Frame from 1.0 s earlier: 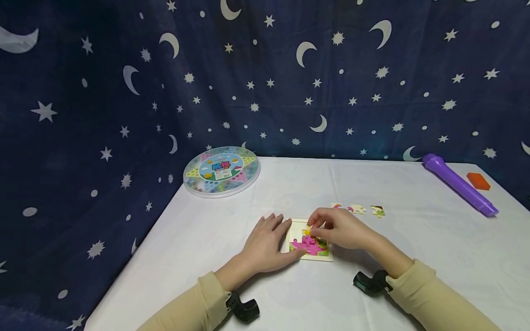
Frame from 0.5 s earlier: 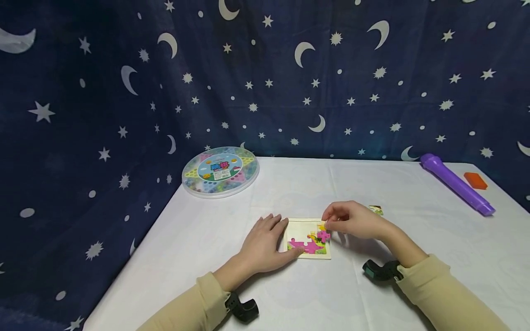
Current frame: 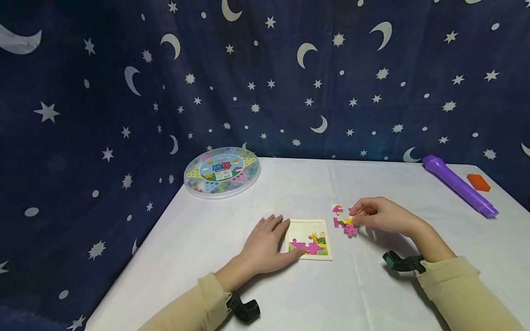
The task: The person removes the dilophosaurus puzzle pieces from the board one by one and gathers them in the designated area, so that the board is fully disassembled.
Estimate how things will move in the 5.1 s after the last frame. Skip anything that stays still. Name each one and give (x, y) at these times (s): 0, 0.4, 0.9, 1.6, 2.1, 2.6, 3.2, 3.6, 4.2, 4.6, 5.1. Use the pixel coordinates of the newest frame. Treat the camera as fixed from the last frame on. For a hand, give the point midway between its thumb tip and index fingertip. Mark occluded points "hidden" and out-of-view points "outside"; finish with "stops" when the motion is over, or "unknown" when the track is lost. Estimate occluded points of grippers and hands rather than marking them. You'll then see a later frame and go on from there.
pink and yellow puzzle piece: (349, 227) (359, 225) stops
right hand: (352, 220) (362, 219) (363, 218) (353, 218) (338, 227) (323, 235) (320, 239) (320, 241) (321, 240) (321, 241) (322, 245)

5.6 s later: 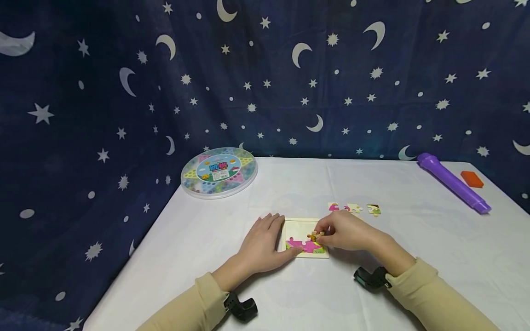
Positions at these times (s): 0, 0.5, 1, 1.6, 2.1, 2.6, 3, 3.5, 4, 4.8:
yellow and green puzzle piece: (316, 235) (316, 236) (326, 228) (359, 223) (372, 226) (380, 224) stops
square wooden puzzle board: (305, 237) (305, 237) (305, 237) (298, 230) (297, 230) (297, 230) stops
left hand: (293, 234) (319, 264) (309, 256) (302, 247) (301, 246) (301, 246) (295, 237) (282, 231) (286, 232) (288, 232)
right hand: (318, 244) (320, 242) (333, 232) (368, 226) (379, 224) (385, 222) (384, 223) (369, 216) (336, 223) (308, 232)

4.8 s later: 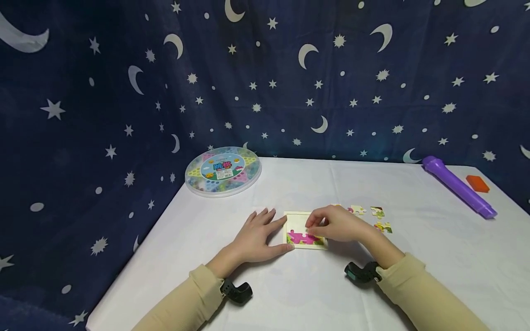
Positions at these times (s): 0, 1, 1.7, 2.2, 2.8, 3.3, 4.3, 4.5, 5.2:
pink corner puzzle piece with green edge: (293, 237) (294, 237) (294, 238) (294, 237) (293, 237) (293, 238) (303, 232) (309, 229) (342, 234)
right hand: (311, 233) (300, 237) (299, 238) (299, 237) (299, 235) (296, 235) (304, 231) (311, 228) (340, 225)

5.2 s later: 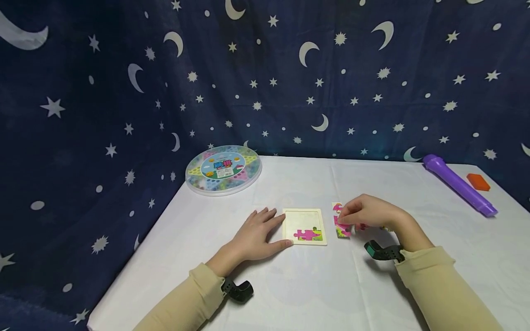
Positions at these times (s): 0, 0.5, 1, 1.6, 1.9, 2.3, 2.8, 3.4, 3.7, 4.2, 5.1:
right hand: (341, 224) (344, 230) (345, 219) (333, 212) (323, 219) (315, 230) (314, 236) (316, 237) (316, 237) (316, 235) (312, 233)

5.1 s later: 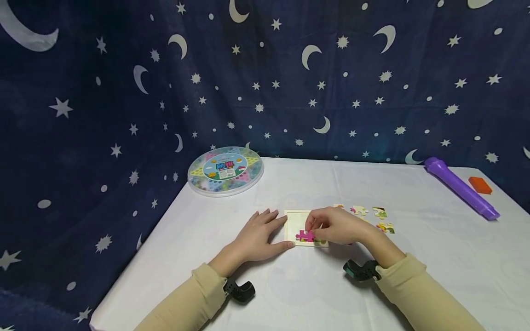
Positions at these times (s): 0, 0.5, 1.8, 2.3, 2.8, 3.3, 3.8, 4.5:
mostly pink puzzle piece: (306, 236) (308, 234) (361, 240) (367, 240) (366, 240) (365, 240) (364, 240) hidden
right hand: (314, 234) (314, 232) (368, 237) (373, 236) (372, 239) (370, 241) (369, 242) (341, 237)

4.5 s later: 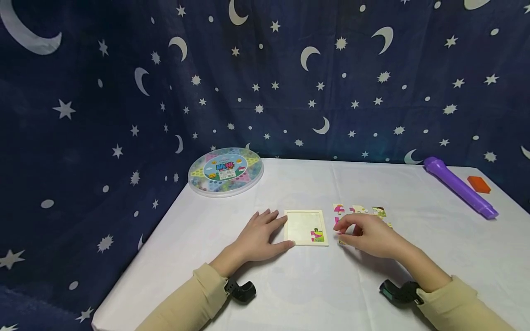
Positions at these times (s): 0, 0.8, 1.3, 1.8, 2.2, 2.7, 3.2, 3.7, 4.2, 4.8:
green and pink corner puzzle piece: (317, 235) (316, 235) (317, 235) (317, 235) (316, 235) (318, 236) (328, 241) (356, 243) (387, 240) (390, 242)
right hand: (340, 237) (318, 238) (319, 238) (320, 237) (319, 236) (322, 233) (332, 239) (361, 239) (393, 236) (392, 240)

